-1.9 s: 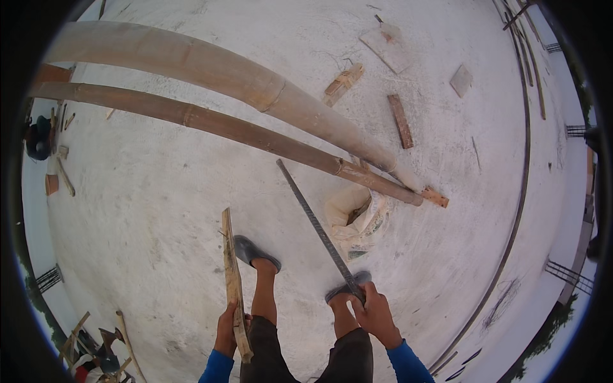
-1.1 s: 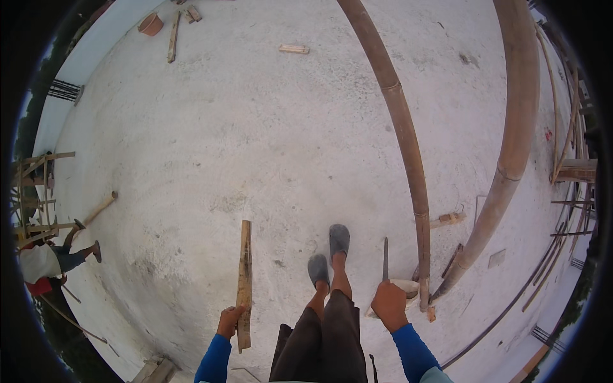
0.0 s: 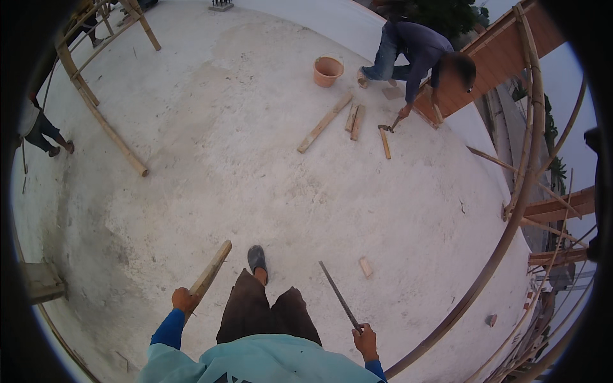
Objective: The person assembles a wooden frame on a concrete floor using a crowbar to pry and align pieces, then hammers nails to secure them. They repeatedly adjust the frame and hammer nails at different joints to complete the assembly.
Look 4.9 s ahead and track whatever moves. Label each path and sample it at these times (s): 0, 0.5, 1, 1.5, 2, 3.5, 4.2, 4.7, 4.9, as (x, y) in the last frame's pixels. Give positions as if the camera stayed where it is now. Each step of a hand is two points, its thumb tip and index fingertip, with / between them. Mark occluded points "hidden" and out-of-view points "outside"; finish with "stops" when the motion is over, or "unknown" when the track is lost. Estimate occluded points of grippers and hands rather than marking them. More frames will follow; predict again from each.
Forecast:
steel crowbar: (343, 301) (370, 176) (368, 138) (367, 116) (364, 109) (349, 145) (346, 159) (349, 170) (350, 169)
weathered dark-streaked wooden stick: (208, 276) (249, 149) (298, 98) (314, 92) (312, 112) (291, 101) (299, 100) stops
left hand: (196, 296)/(186, 297) (234, 158)/(224, 162) (277, 93)/(268, 91) (303, 78)/(295, 78) (304, 98)/(296, 101) (273, 94)/(273, 88) (326, 117)/(323, 115) (356, 142)/(349, 131) (356, 140)/(349, 129)
right hand: (353, 330)/(360, 327) (383, 187)/(387, 187) (374, 146)/(374, 144) (362, 116)/(366, 115) (358, 104)/(359, 112) (348, 143)/(348, 148) (345, 157)/(344, 160) (349, 165)/(349, 169) (351, 164)/(350, 168)

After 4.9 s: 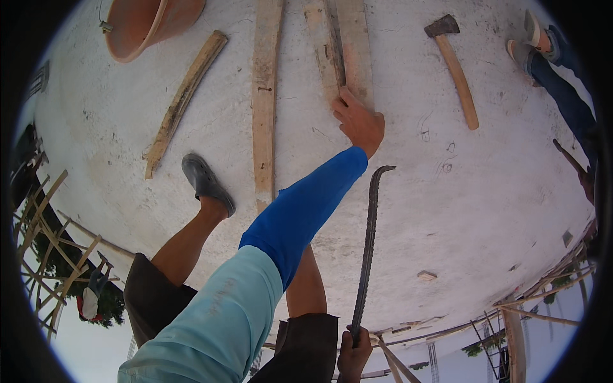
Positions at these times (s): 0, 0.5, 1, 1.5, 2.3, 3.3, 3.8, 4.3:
steel crowbar: (365, 273) (381, 251) (376, 209) (403, 146) (367, 202) (413, 172) (398, 200) (341, 204)
short thick wooden block: (355, 50) (261, 134) (230, 125) (229, 124) (246, 117) (233, 126) (228, 125) (224, 110)
left hand: (374, 116)/(340, 90) (224, 177)/(228, 138) (204, 149)/(213, 120) (204, 143)/(214, 115) (201, 141)/(212, 112) (259, 109)/(234, 113) (280, 71)/(255, 68) (309, 46)/(284, 30)
right hand: (345, 332)/(348, 330) (376, 336)/(386, 319) (407, 261)/(398, 215) (452, 182)/(431, 141) (383, 246)/(390, 217) (442, 208)/(427, 164) (409, 224)/(408, 196) (362, 243)/(365, 218)

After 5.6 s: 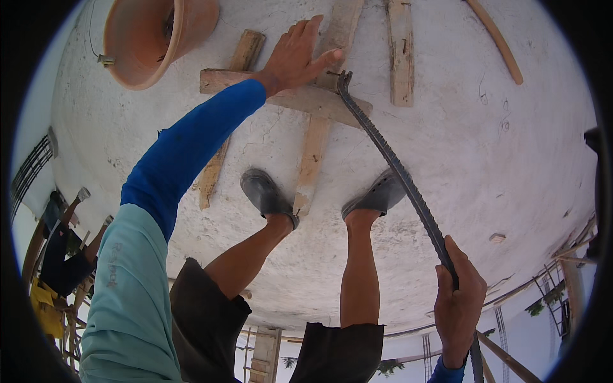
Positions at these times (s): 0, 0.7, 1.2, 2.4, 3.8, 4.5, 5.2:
steel crowbar: (426, 218) (514, 156) (445, 192) (411, 192) (431, 223) (430, 260) (456, 181)
short thick wooden block: (290, 94) (286, 96) (293, 98) (292, 97) (301, 184) (307, 169) (313, 173)
rusty nail: (334, 73) (334, 73) (337, 63) (257, 15) hidden hidden hidden
left hand: (341, 64)/(318, 24) (309, 105)/(312, 69) (313, 105)/(315, 68) (256, 27)/(249, 33) (305, 188)/(328, 160) (325, 169)/(341, 150) (327, 173)/(336, 152)
right hand: (443, 268)/(452, 240) (553, 195)/(548, 150) (462, 236)/(465, 214) (427, 233)/(432, 214) (414, 271)/(416, 265) (455, 317)/(456, 292) (519, 210)/(495, 173)

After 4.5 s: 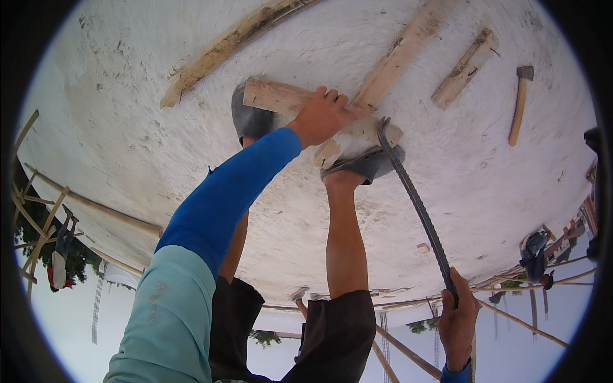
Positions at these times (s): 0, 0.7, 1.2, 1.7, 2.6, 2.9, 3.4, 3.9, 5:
steel crowbar: (433, 239) (502, 183) (468, 216) (430, 230) (380, 237) (346, 214) (331, 170) (326, 230) (372, 269)
short thick wooden block: (321, 108) (324, 115) (324, 117) (334, 113) (335, 114) (338, 112) (340, 110) (340, 110) (331, 126)
rusty nail: hidden hidden hidden hidden hidden hidden (377, 116) (410, 21) hidden
left hand: (338, 117)/(368, 108) (337, 122)/(359, 108) (337, 125)/(362, 104) (389, 105)/(395, 75) (360, 104)/(391, 96) (359, 102)/(392, 96) (373, 110)/(388, 109) (398, 14)/(392, 5) (301, 134)/(308, 100)
right hand: (448, 293)/(454, 270) (540, 215)/(532, 189) (492, 261)/(489, 230) (440, 284)/(446, 262) (373, 283)/(389, 262) (334, 262)/(348, 248) (319, 216)/(333, 202) (343, 285)/(354, 266) (362, 310)/(364, 299)

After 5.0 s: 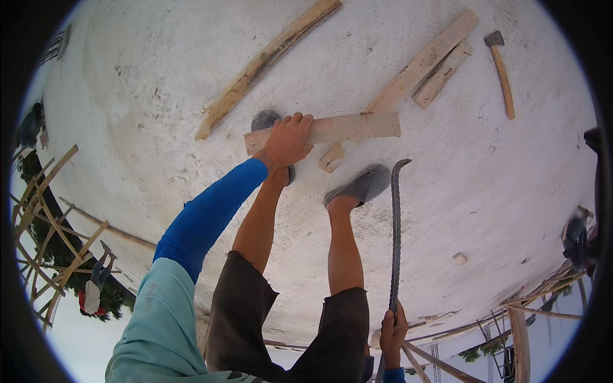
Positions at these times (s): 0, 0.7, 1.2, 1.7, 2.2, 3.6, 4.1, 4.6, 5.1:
steel crowbar: (396, 268) (384, 260) (401, 259) (392, 266) (387, 263) (332, 301) (399, 262) (449, 190) (503, 141)
short thick wooden block: (324, 130) (280, 91) (312, 95) (312, 95) (312, 95) (312, 95) (302, 86) (300, 92) (349, 59)
long pale wooden plank: (400, 86) (400, 86) (400, 86) (391, 88) (391, 84) (390, 118) (379, 111) stops
left hand: (309, 147)/(309, 119) (261, 127)/(248, 110) (379, 127)/(368, 98) (404, 109)/(402, 87) (393, 102)/(385, 74) (385, 135)/(396, 140) (295, 98)/(287, 79) (300, 114)/(295, 97) (370, 57)/(365, 57)
right hand: (388, 312)/(392, 302) (376, 311)/(380, 303) (388, 310)/(393, 301) (376, 314)/(381, 307) (372, 312)/(375, 304) (297, 336)/(299, 332) (363, 314)/(370, 308) (450, 255)/(460, 240) (526, 179)/(527, 167)

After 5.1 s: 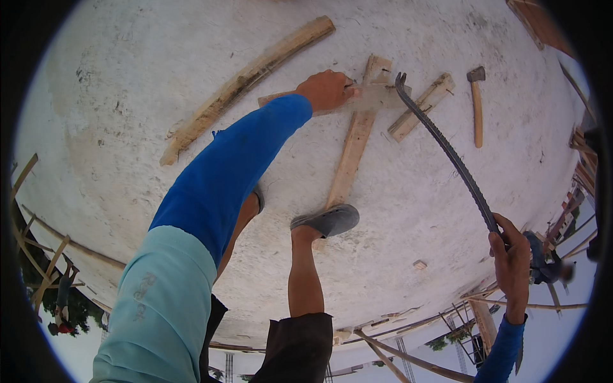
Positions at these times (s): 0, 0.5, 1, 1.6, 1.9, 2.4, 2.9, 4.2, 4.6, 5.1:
steel crowbar: (476, 196) (509, 124) (505, 102) (428, 185) (403, 187) (358, 162) (364, 189) (419, 264) (428, 267) (431, 265)
short thick wooden block: (337, 99) (335, 92) (335, 90) (338, 92) (337, 92) (338, 91) (339, 91) (338, 129) (304, 125) (299, 121)
rusty nail: (386, 70) (386, 70) (386, 70) (386, 70) (383, 70) (386, 71) (383, 46) hidden hidden hidden
left hand: (355, 91)/(347, 87) (351, 85)/(347, 82) (351, 85)/(345, 82) (344, 86)/(338, 81) (342, 85)/(338, 81) (347, 75)/(349, 65) (382, 55)/(394, 46) (302, 137)/(308, 109) (312, 146)/(297, 134) (341, 152)/(366, 147)
right hand: (492, 233)/(494, 218) (544, 131)/(545, 132) (538, 111)/(534, 114) (433, 232)/(442, 212) (400, 233)/(413, 215) (337, 207)/(349, 196) (360, 242)/(370, 228) (422, 282)/(425, 269) (430, 278)/(433, 264) (434, 276)/(437, 263)

